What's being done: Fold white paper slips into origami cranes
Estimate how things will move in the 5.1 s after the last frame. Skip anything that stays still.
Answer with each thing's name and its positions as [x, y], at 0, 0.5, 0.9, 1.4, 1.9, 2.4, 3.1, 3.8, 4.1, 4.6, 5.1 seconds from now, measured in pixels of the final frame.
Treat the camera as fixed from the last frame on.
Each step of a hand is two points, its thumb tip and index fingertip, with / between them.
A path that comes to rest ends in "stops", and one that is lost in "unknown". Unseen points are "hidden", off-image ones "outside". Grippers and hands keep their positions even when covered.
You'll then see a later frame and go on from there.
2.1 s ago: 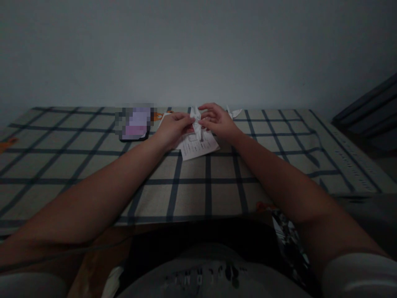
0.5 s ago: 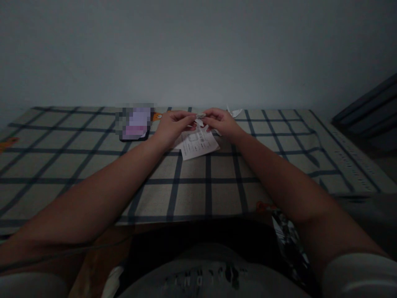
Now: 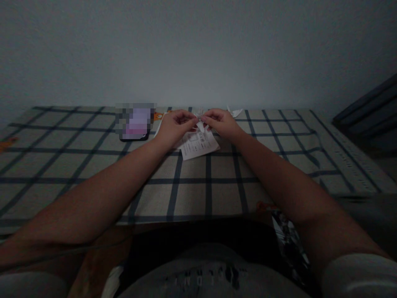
left hand: [201, 120]/[194, 121] [201, 121]/[195, 120] [201, 121]/[196, 121] [200, 122]/[198, 112] [201, 120]/[196, 119] [198, 117]/[196, 116] [201, 120]/[198, 118] [201, 125]/[192, 109] [200, 127]/[196, 111] [199, 119]/[192, 119] [201, 125]/[195, 121]

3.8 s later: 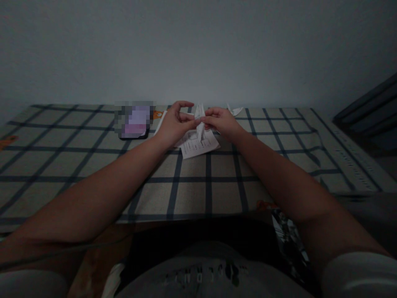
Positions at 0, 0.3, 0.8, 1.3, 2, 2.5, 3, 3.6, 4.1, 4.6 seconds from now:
left hand: [201, 123]/[192, 107] [200, 125]/[196, 109] [199, 117]/[192, 117] [201, 123]/[195, 119] [200, 117]/[195, 116] [199, 118]/[194, 117] [199, 121]/[195, 120] [199, 118]/[195, 109] [200, 118]/[196, 119] [199, 117]/[193, 119]

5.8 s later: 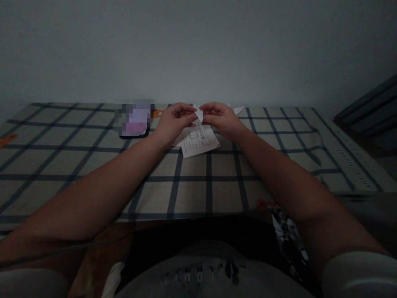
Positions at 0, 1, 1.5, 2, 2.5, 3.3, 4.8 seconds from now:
left hand: [198, 118]/[193, 113] [200, 120]/[195, 115] [197, 118]/[192, 104] [203, 119]/[199, 117] [202, 119]/[194, 116] [201, 120]/[192, 122] [195, 122]/[194, 120]
right hand: [198, 118]/[198, 111] [198, 115]/[204, 114] [199, 117]/[204, 112] [198, 118]/[202, 114] [196, 112]/[202, 115] [196, 115]/[202, 116] [200, 112]/[207, 111]

